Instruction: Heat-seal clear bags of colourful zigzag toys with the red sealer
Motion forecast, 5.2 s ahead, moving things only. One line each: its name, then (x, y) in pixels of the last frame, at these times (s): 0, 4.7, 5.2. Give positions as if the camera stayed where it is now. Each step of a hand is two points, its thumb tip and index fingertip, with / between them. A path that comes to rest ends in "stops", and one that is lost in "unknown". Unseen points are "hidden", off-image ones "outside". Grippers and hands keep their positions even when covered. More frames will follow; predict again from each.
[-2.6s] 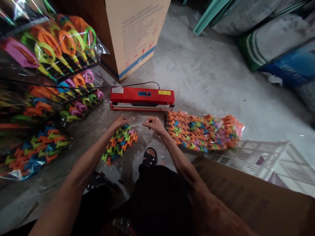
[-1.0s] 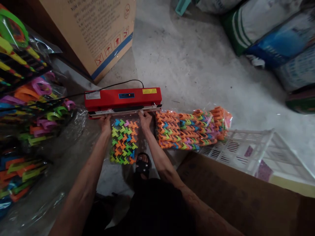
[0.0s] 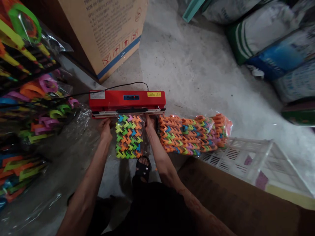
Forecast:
clear bag of zigzag toys, mostly green: (129, 136) (202, 140) (202, 140)

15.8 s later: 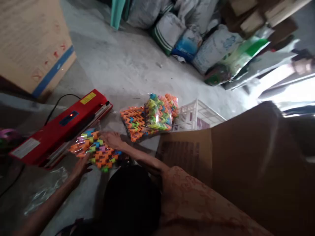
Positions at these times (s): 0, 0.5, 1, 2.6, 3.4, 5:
clear bag of zigzag toys, mostly orange: (96, 150) (143, 122) (151, 123) stops
clear bag of orange, blue and yellow zigzag toys: hidden hidden outside outside (61, 180) (112, 151)
left hand: (90, 154)/(90, 155) (138, 126)/(137, 119) (26, 212)/(23, 228) unknown
right hand: (103, 135)/(104, 139) (148, 111)/(147, 116) (101, 125)/(105, 122) outside (65, 166)/(71, 159) unknown

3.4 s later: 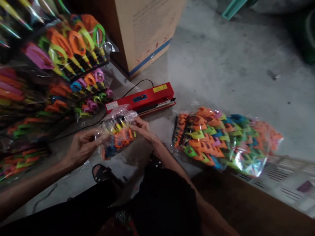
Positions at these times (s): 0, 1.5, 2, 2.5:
clear bag of orange, blue and yellow zigzag toys: (118, 133) (151, 137) (150, 135) (150, 131)
left hand: (112, 136)/(107, 142) (135, 118)/(132, 121) (130, 115)/(129, 119) (131, 117)/(129, 118)

